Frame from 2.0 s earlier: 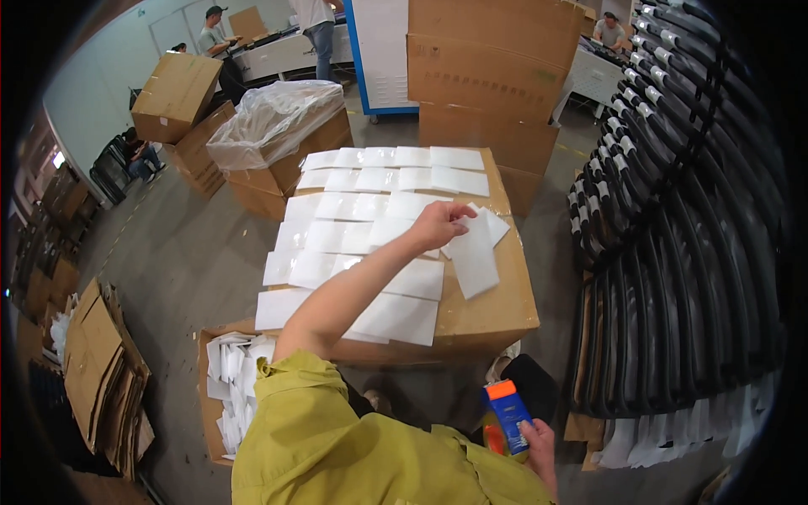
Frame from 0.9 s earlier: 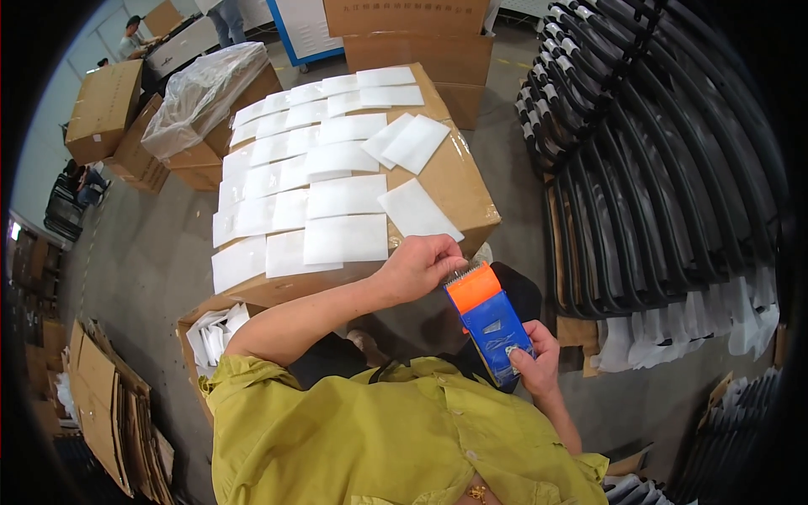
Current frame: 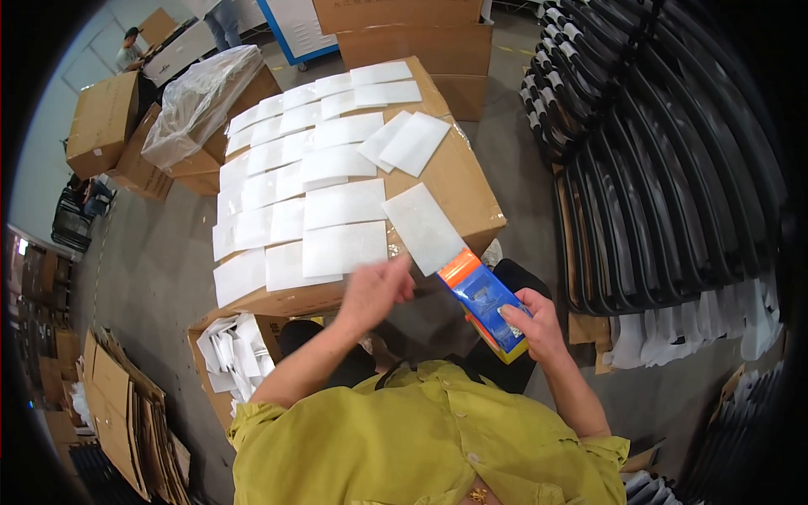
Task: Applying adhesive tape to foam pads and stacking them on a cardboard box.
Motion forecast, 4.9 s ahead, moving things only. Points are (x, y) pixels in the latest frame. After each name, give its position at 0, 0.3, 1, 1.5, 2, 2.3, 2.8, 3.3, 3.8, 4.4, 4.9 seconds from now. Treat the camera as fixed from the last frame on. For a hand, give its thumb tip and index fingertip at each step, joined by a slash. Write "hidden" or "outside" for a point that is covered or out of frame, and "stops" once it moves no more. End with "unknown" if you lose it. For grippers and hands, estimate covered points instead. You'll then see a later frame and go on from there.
blue and orange tape dispenser: (485, 303) (483, 327) (499, 342) (495, 329) (488, 328) (491, 328) (491, 332) (490, 335) (495, 331) (459, 275) (328, 387)
white foam pad: (424, 229) (434, 238) (558, 326) (375, 105) (379, 122) stops
white foam pad: (415, 144) (415, 144) (415, 144) (415, 144) (415, 144) (415, 144) (425, 147) (445, 154) (443, 208) stops
white foam pad: (383, 140) (383, 140) (383, 140) (383, 140) (383, 140) (383, 140) (397, 156) (408, 158) (415, 213) (405, 221) (405, 221)
left hand: (414, 267)/(407, 279) (445, 258)/(450, 265) (488, 288)/(509, 273) (355, 119)/(353, 103) (374, 140)/(363, 123) (406, 152)/(383, 139) (409, 169)/(396, 140) (414, 158)/(421, 155) (422, 228)/(407, 207) (528, 335)/(536, 342) (518, 338)/(526, 338)
right hand: (505, 307)/(505, 307) (502, 335)/(504, 330) (524, 327)/(521, 335) (512, 326)/(511, 333) (504, 326)/(504, 333) (507, 328)/(506, 333) (508, 332)/(508, 336) (508, 333)/(507, 339) (517, 339)/(514, 337) (511, 342)/(505, 283) (377, 423)/(379, 384)

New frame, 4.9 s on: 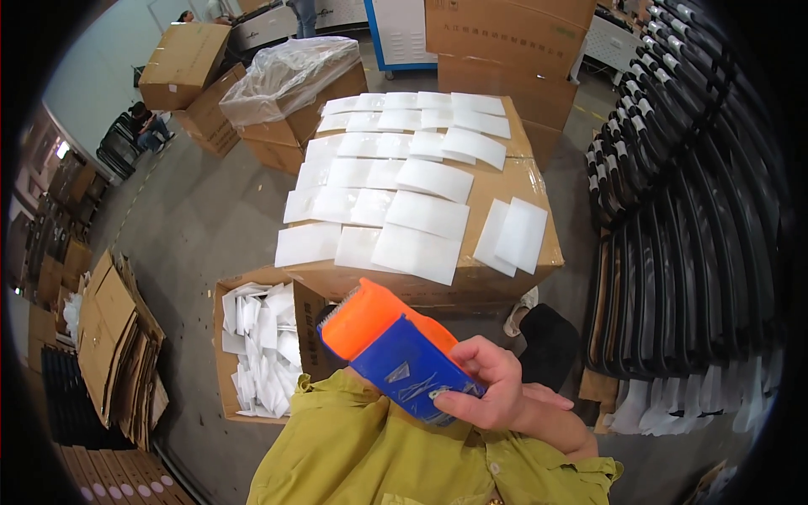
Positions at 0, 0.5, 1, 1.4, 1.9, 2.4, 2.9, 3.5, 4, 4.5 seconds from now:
blue and orange tape dispenser: (401, 356) (399, 373) (391, 373) (597, 329) (583, 338) (585, 349) (580, 360) (573, 369) (558, 375) (551, 358)
white foam pad: (521, 235) (521, 235) (521, 235) (521, 235) (521, 235) (521, 235) (501, 206) (531, 224) stops
left hand: (552, 366)/(557, 370) (533, 371)/(538, 365) (523, 371)/(530, 355) (447, 333)/(456, 273) (440, 275)/(435, 233) (505, 284)/(520, 244) (500, 240)/(493, 228) (543, 271)/(545, 255) (563, 315)/(560, 326) (547, 293)/(541, 300)
right hand: (440, 398)/(450, 363) (438, 418)/(453, 381) (429, 418)/(447, 383) (613, 374)/(613, 348) (603, 367)/(600, 351) (602, 377)/(600, 361) (596, 388)/(595, 374) (586, 401)/(587, 383) (569, 412)/(577, 386) (559, 394)/(568, 377)

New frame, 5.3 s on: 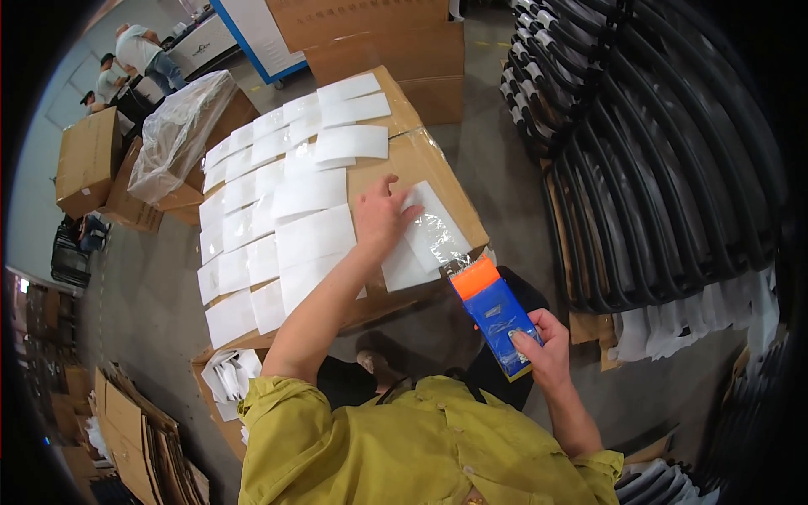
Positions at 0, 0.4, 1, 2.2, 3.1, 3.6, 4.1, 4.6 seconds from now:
blue and orange tape dispenser: (496, 316) (496, 324) (503, 363) (489, 354) (494, 351) (500, 375) (494, 376) (469, 344)
white foam pad: (433, 227) (431, 231) (448, 226) (361, 176) stops
white foam pad: (403, 259) (403, 259) (403, 259) (403, 259) (400, 242) (399, 251) (399, 251) (412, 246)
left hand: (417, 207)/(411, 195) (403, 263)/(418, 291) (455, 257)/(458, 255) (333, 191)/(338, 169) (427, 287)/(427, 266) (464, 329)/(469, 338) (456, 330)/(453, 339) (414, 230)/(411, 228)
right hand: (516, 334)/(520, 326) (518, 339)/(521, 333) (521, 394)/(526, 378) (511, 344)/(507, 351) (518, 353)/(515, 352) (527, 406)/(528, 378) (519, 407)/(521, 380) (488, 364)/(494, 354)

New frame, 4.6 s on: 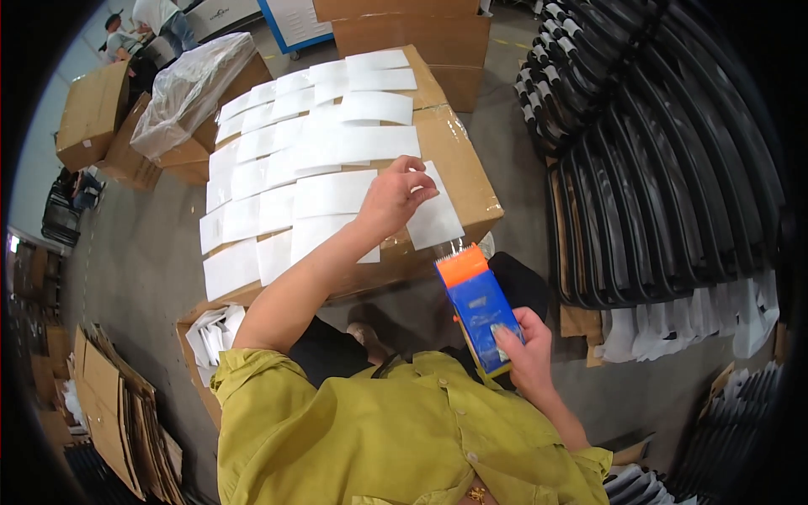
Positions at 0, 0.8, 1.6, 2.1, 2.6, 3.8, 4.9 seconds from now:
blue and orange tape dispenser: (480, 309) (476, 307) (477, 321) (483, 334) (481, 328) (523, 311) (508, 311)
white foam pad: (432, 208) (426, 226) (545, 396) (372, 177) stops
left hand: (434, 195)/(432, 193) (420, 256)/(432, 278) (496, 340)/(518, 332) (365, 193)/(353, 164) (384, 199)/(358, 172) (419, 77)/(404, 67) (325, 76)/(324, 76)
right hand: (498, 329)/(502, 322) (495, 315)/(497, 316) (496, 309)/(487, 321) (500, 326)/(499, 332) (498, 326)/(497, 329) (559, 312)/(525, 321) (540, 306)/(522, 306)

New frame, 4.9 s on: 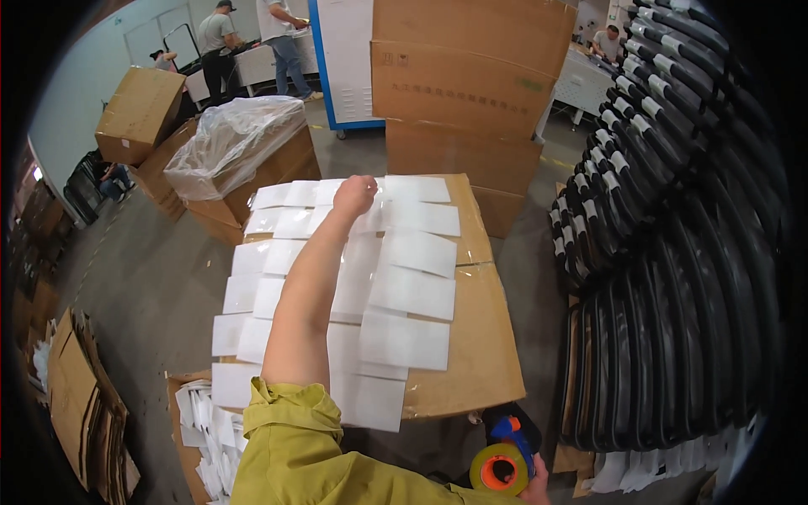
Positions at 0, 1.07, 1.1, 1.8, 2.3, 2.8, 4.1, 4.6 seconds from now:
blue and orange tape dispenser: (506, 457) (503, 457) (504, 458) (503, 457) (504, 458) (463, 463) (452, 475) (517, 473)
bunch of white foam pads: hidden hidden hidden hidden hidden (202, 461) (224, 485) outside
left hand: (374, 189)/(373, 188) (381, 205)/(376, 203) (380, 205)/(376, 202) (376, 204)/(388, 210) (323, 179)/(336, 167) (195, 445)/(185, 442) (234, 501)/(220, 496) outside/(270, 480)
right hand: (538, 455)/(521, 453) (535, 461)/(523, 461) (535, 462)/(523, 462) (535, 461)/(522, 457) (543, 452)/(522, 451) (481, 450)/(470, 455) (467, 474)/(465, 475) (548, 478)/(536, 466)

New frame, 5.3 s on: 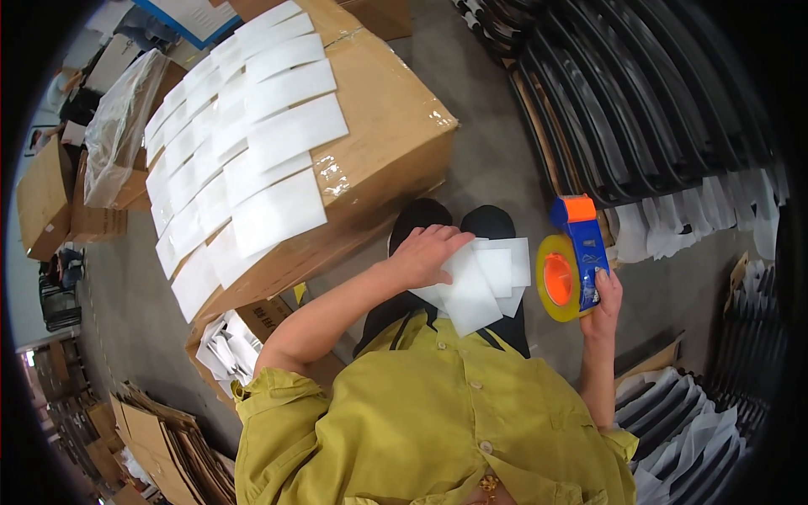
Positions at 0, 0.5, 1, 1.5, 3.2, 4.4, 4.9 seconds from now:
blue and orange tape dispenser: (574, 259) (608, 290) (551, 263) (501, 250) (497, 225) (555, 234) (557, 272)
bunch of white foam pads: (480, 280) (468, 299) (468, 299) (468, 299) (468, 299) (468, 299) (478, 275)
white foam pad: (465, 290) (392, 140) (384, 109) (384, 109) (597, 361) (295, 5) outside
left hand: (447, 275)/(470, 240) (374, 181)/(376, 157) (454, 158)/(454, 163) (388, 113)/(386, 121) (512, 246)/(530, 240) (307, 10)/(289, 1) (456, 284)/(489, 236)
right hand: (602, 273)/(591, 259) (641, 317)/(629, 284) (586, 309)/(567, 265) (530, 290)/(528, 262) (533, 239)/(523, 250) (584, 235)/(575, 244) (587, 277)/(579, 274)

